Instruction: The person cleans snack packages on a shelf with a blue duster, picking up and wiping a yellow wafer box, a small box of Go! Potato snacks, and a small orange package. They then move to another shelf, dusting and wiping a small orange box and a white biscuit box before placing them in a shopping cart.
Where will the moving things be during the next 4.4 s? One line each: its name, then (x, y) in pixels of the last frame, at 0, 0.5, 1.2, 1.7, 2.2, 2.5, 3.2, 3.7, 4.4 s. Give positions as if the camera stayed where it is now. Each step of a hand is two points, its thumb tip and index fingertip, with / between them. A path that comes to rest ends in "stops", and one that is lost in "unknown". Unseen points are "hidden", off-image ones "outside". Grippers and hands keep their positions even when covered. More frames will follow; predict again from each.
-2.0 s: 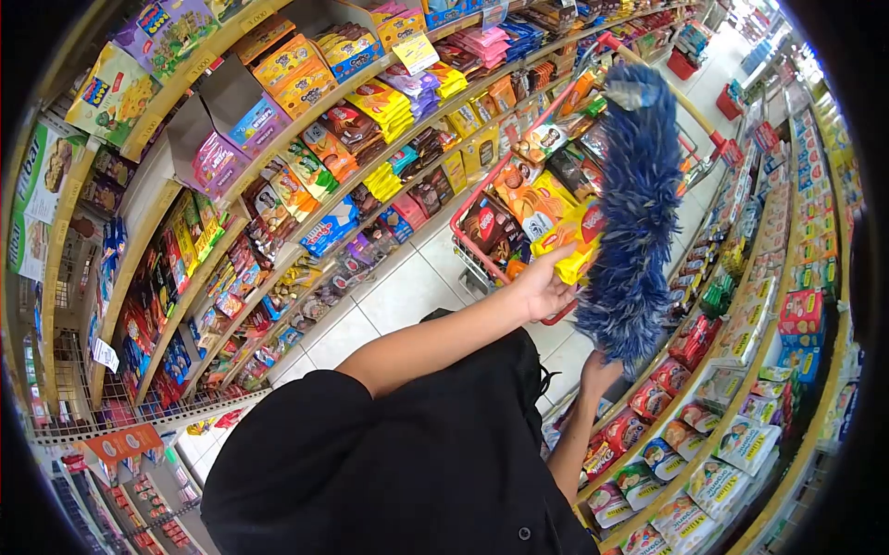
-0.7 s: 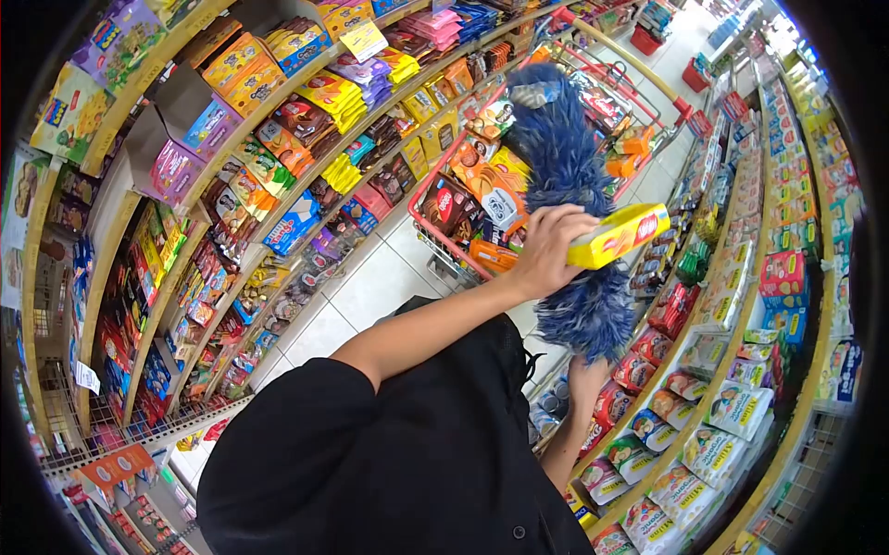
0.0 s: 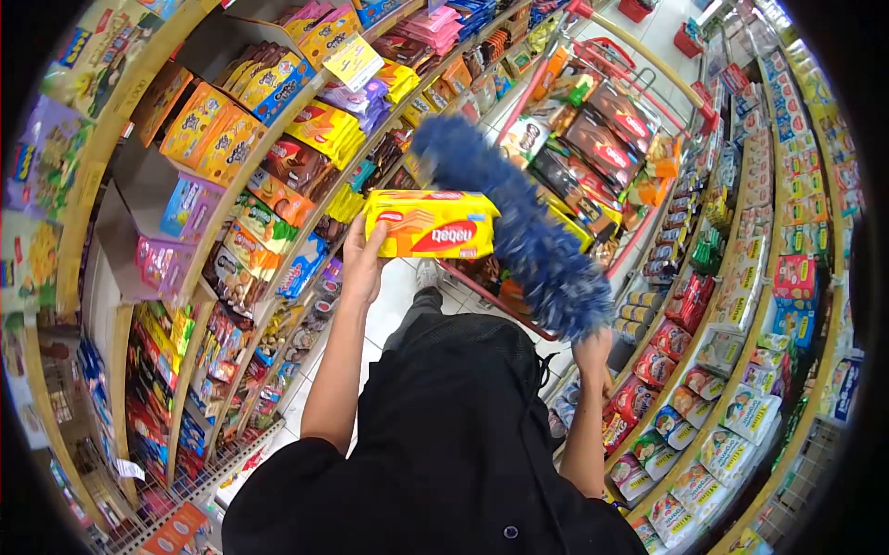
blue feather duster: (525, 236) (505, 284) (454, 243) (454, 243) (454, 243) (473, 269) (642, 216) (656, 275) (643, 311)
yellow Nabati wafer pack: (432, 225) (441, 185) (445, 77) (392, 71) stops
left hand: (383, 222)/(382, 208) (400, 155)/(409, 163) (372, 148)/(378, 150) (366, 165)/(372, 169) (386, 177)/(388, 178) (423, 159)/(423, 156) (519, 283)/(528, 278) (574, 260)/(590, 230) (594, 232)/(576, 210)
right hand: (578, 328)/(582, 321) (566, 284)/(588, 262) (462, 79)/(467, 83) (402, 66)/(422, 69) (508, 208)/(516, 214) (567, 331)/(579, 320) (627, 359)/(635, 357) (611, 386)/(623, 383) (599, 413)/(613, 411)

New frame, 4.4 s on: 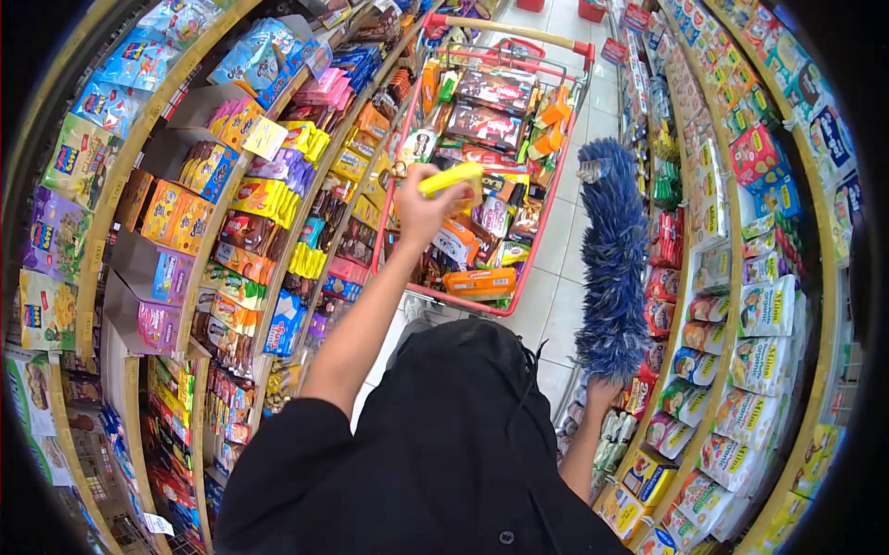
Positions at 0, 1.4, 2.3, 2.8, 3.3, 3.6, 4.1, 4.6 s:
blue feather duster: (613, 264) (309, 414) (301, 455) (301, 449) (298, 415) (301, 396) (293, 404) (308, 424)
yellow Nabati wafer pack: (451, 183) (335, 480) (332, 516) (321, 512) (319, 497) (318, 495) (314, 496) (327, 507)
left hand: (462, 186)/(440, 176) (280, 477)/(299, 458) (298, 518)/(304, 506) (298, 529)/(304, 514) (305, 531)/(300, 517) (303, 531)/(299, 513) (297, 530)/(292, 513) (269, 524)/(276, 512)
right hand: (596, 376)/(612, 369) (390, 459)/(399, 452) (360, 505)/(365, 496) (365, 494)/(367, 484) (363, 487)/(356, 476) (381, 463)/(373, 450) (380, 466)/(374, 455) (384, 469)/(375, 459)

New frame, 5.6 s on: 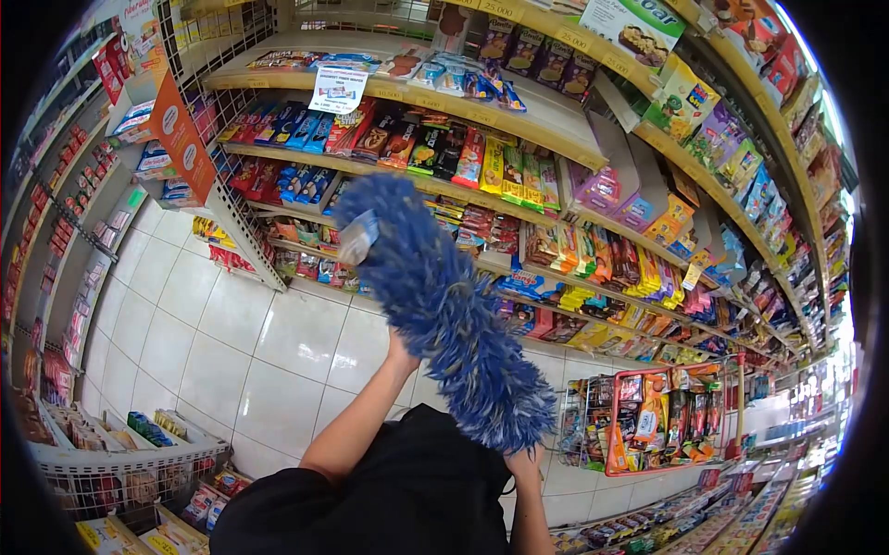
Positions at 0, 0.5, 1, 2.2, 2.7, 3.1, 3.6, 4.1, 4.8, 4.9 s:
blue feather duster: (444, 316) (449, 322) (490, 302) hidden hidden (422, 327) (412, 324) (450, 314) (488, 334) (495, 344)
yellow Nabati wafer pack: (415, 323) (435, 348) (455, 372) hidden hidden (367, 341) (395, 370) (430, 370) (430, 341) (433, 329)
left hand: (394, 299)/(422, 289) (409, 310)/(449, 313) (436, 326)/(470, 338) unknown

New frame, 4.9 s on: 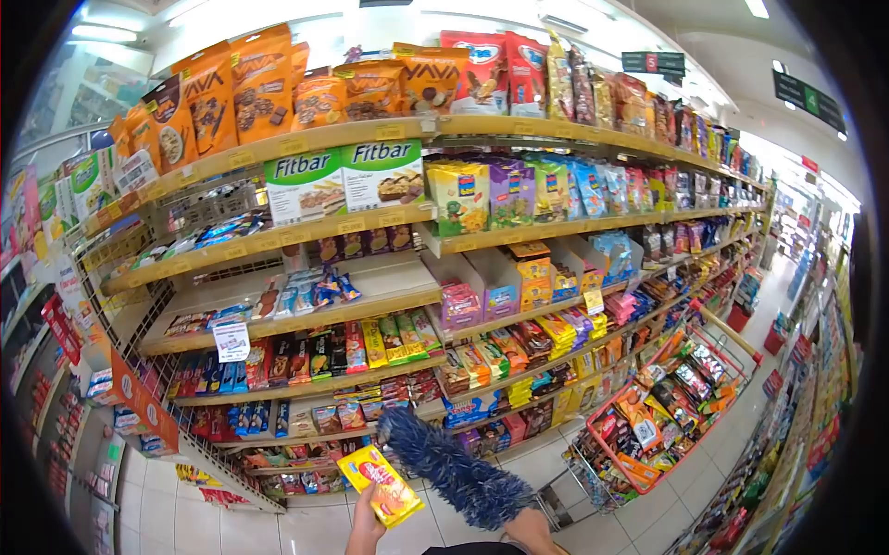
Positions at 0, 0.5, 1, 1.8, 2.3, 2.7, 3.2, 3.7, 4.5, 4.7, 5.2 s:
blue feather duster: (456, 472) (477, 492) (628, 416) (610, 427) (617, 429) (613, 419) (606, 411) (606, 411) (606, 411) (602, 427) (637, 441)
yellow Nabati wafer pack: (381, 486) (456, 470) (510, 455) (520, 455) (500, 432) (523, 406) (624, 340) (603, 311) stops
left hand: (373, 483)/(383, 477) (464, 474)/(449, 465) (517, 456)/(500, 450) (511, 440)/(525, 440) (490, 416)/(503, 422) (514, 388)/(521, 394) (586, 347)/(584, 349) (563, 371)/(557, 375) (602, 368)/(600, 355) (561, 400)/(555, 390) (538, 448)/(535, 435)
right hand: (507, 522)/(519, 523) (541, 515)/(549, 515) (671, 456)/(676, 450) (648, 475)/(657, 467) (652, 465)/(659, 454) (652, 411)/(660, 404) (647, 339)/(645, 341) (616, 308)/(616, 315) (663, 404)/(668, 403) (665, 465)/(679, 452) (639, 520)/(643, 523)

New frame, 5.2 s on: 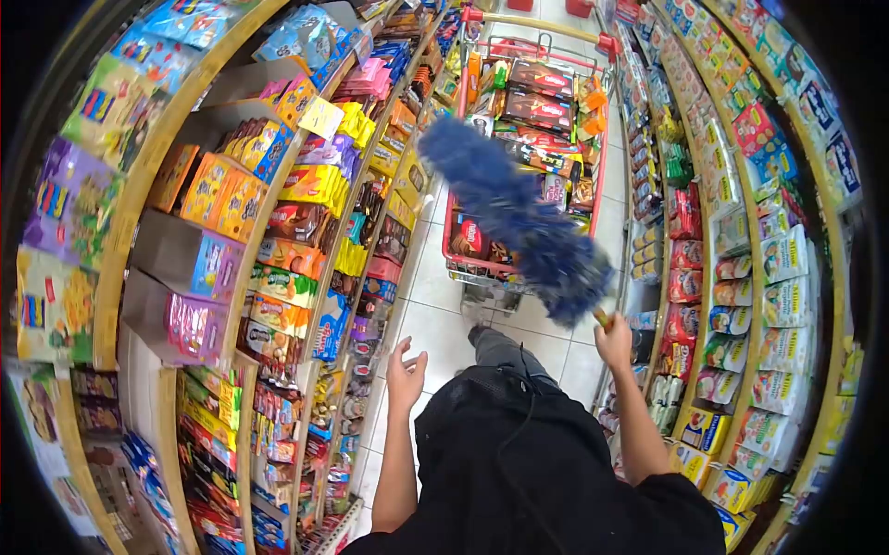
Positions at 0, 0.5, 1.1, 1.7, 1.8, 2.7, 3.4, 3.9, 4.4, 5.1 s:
blue feather duster: (521, 222) (626, 332) (589, 269) (599, 264) (602, 250) (591, 316) hidden hidden hidden (551, 319)
white and orange biscuit pack: (479, 125) (479, 125) (479, 125) (479, 125) (479, 125) (479, 125) (476, 125) (451, 123) (414, 190) (456, 258)
left hand: (424, 354)/(406, 338) (439, 361)/(425, 346) (467, 260)/(441, 243) (465, 256)/(449, 252) (464, 254)/(448, 255) (450, 179)/(442, 168) (477, 147)/(481, 123) (438, 122)/(436, 119) (400, 193)/(395, 193) (433, 264)/(429, 261)
right hand: (602, 326)/(608, 325) (619, 373)/(625, 379) (588, 308)/(585, 325) (604, 278)/(601, 298) (598, 285)/(595, 304) (563, 325)/(564, 339) (578, 305)/(574, 329) (560, 318)/(556, 342) (578, 310)/(570, 331) (572, 339)/(574, 354)

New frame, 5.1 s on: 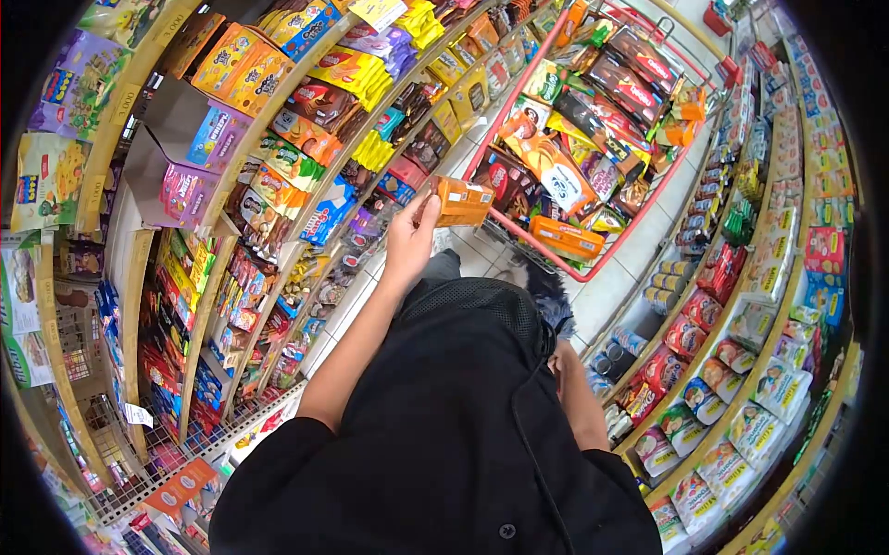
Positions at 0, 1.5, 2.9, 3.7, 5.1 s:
blue feather duster: (546, 294) (526, 385) (350, 358) (394, 308) (331, 393)
white and orange biscuit pack: (463, 203) (326, 337) (378, 378) (363, 358) (348, 383)
left hand: (433, 200)/(434, 194) (265, 336)/(302, 327) (336, 364)/(365, 354) (322, 365)/(351, 347) (315, 386)/(329, 366)
right hand: (555, 325)/(550, 341) (525, 427)/(513, 440) (435, 381)/(456, 374) (486, 374)/(503, 376) (430, 426)/(452, 416)

